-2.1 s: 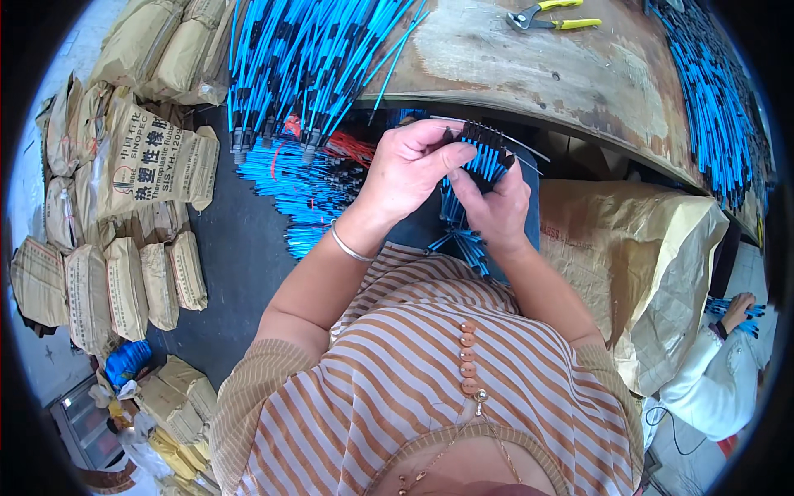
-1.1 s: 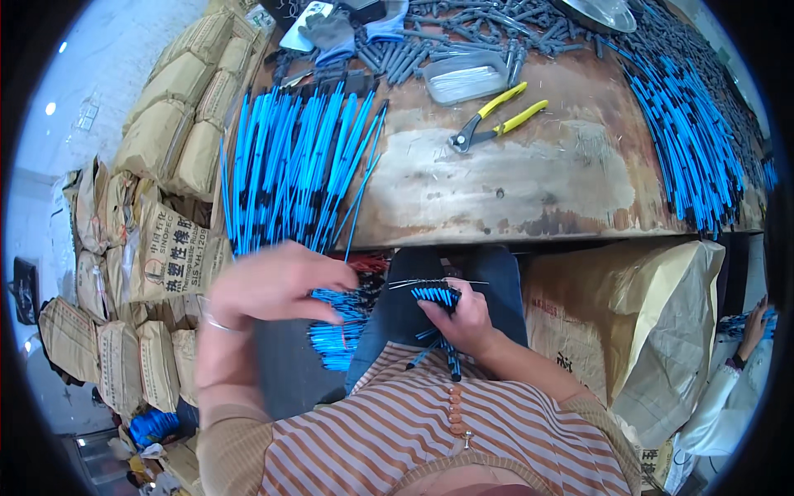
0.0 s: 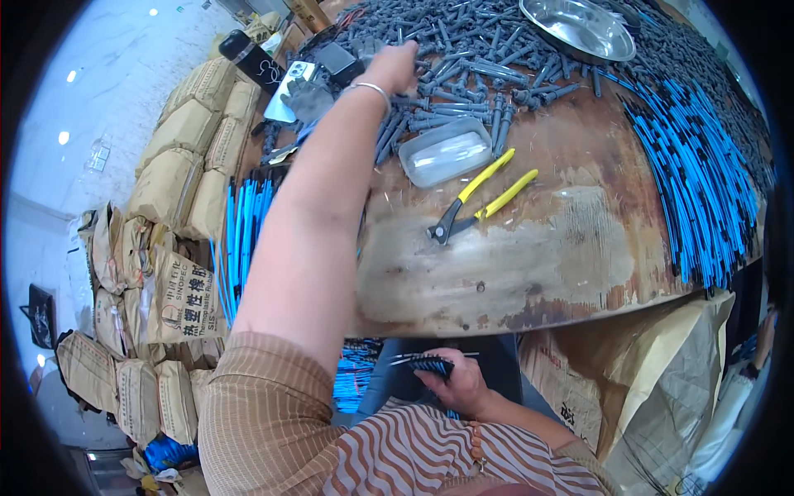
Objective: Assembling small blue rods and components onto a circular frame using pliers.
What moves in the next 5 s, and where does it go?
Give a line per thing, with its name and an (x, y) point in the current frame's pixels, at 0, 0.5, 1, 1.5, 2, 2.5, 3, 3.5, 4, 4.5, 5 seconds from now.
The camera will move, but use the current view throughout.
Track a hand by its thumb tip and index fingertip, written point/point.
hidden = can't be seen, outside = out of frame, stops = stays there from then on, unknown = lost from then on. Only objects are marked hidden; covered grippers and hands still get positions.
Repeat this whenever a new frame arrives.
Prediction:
bundle of blue rods threaded on wire: (433, 366) (423, 366) (413, 365) (418, 358) (409, 362) (404, 362) (389, 370) (378, 386) (384, 393) (394, 373) (378, 383)
gray notched plastic hub: hidden (379, 324) (373, 342) (371, 345) (365, 345) (362, 358) (356, 365) (349, 372) (362, 377) (370, 341) (351, 361)
left hand: (410, 78)/(412, 61) (376, 324)/(387, 292) (369, 347)/(375, 325) (378, 368)/(374, 334) (377, 365)/(363, 332) (367, 377)/(356, 346) (356, 377)/(347, 349) (352, 385)/(346, 359) (362, 388)/(365, 363) (384, 360)/(374, 339) (363, 381)/(353, 355)
right hand: (418, 374)/(432, 352) (414, 377)/(428, 357) (405, 378)/(415, 361) (404, 370)/(421, 349) (400, 372)/(411, 355) (402, 370)/(408, 356) (385, 374)/(399, 355) (380, 379)/(397, 370) (385, 381)/(396, 384) (387, 366)/(395, 357) (386, 376)/(397, 374)

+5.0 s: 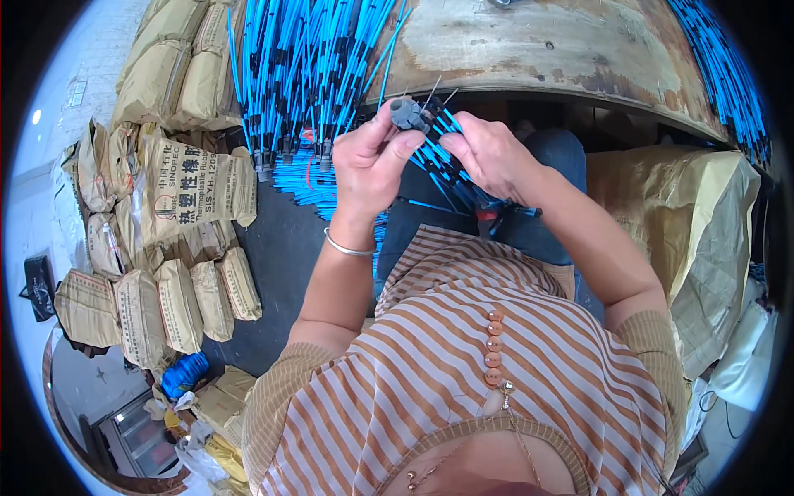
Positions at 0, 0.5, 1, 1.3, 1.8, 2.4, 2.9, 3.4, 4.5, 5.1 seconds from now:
bundle of blue rods threaded on wire: (437, 151) (426, 172) (416, 174) (439, 183) (427, 187) (466, 200) (457, 202) (451, 214) (470, 235) (471, 222)
gray notched plastic hub: (406, 114) (389, 143) (377, 124) (400, 144) (386, 144) (436, 152) (432, 146) (429, 148) (481, 177) (485, 163)
yellow-handled pliers: (502, 2) (502, 2) (502, 2) (502, 2) (502, 2) (502, 2) outside (520, 142) (561, 214) (568, 208)
left hand: (420, 142)/(409, 106) (407, 160)/(403, 123) (411, 137)/(398, 108) (438, 165)/(427, 127) (426, 154)/(416, 133) (463, 159)/(461, 150) (465, 160)/(462, 128) (479, 190)/(465, 142) (507, 224)/(515, 172) (511, 217)/(525, 172)
right hand: (444, 147)/(457, 147) (432, 166)/(447, 164) (417, 156)/(425, 150) (447, 174)/(444, 160) (432, 169)/(426, 161) outside outside (550, 130)/(522, 86) (607, 246)/(572, 215) (605, 275)/(571, 223)

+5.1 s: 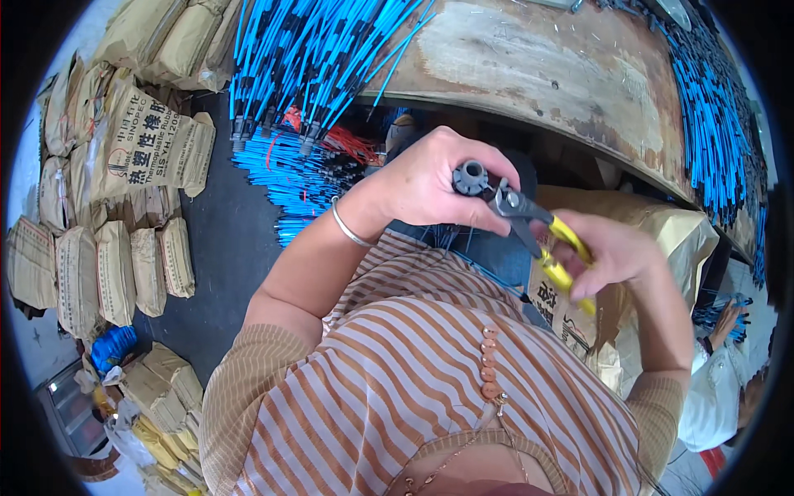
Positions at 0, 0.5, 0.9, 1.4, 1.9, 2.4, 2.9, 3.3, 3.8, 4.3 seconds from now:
bundle of blue rods threaded on wire: (447, 232) (443, 228) (445, 231) (445, 229) (441, 226) (444, 219) (451, 211) (446, 208) (450, 220) (445, 232)
gray notched plastic hub: (470, 177) (462, 166) (468, 168) (474, 162) (464, 162) (458, 149) (459, 137) (451, 140) (461, 153) (463, 168)
yellow-handled pliers: (541, 232) (537, 210) (535, 227) (542, 203) (529, 200) (533, 189) (530, 180) (563, 167) (536, 188) (535, 213)
left hand: (486, 233)/(508, 192) (485, 222)/(500, 185) (491, 225)/(503, 190) (499, 206)/(500, 179) (495, 201)/(493, 176) (491, 194)/(486, 168) (490, 183)/(496, 149) (482, 193)/(483, 158) (486, 197)/(486, 170) (487, 212)/(501, 177)
right hand: (565, 296)/(538, 246) (565, 285)/(543, 214) (569, 305)/(522, 254) (571, 246)/(550, 182) (540, 233)/(531, 218) (555, 220)/(556, 223) (551, 207)/(549, 207) (558, 180)/(558, 152) (548, 190)/(545, 169) (560, 244)/(547, 202)

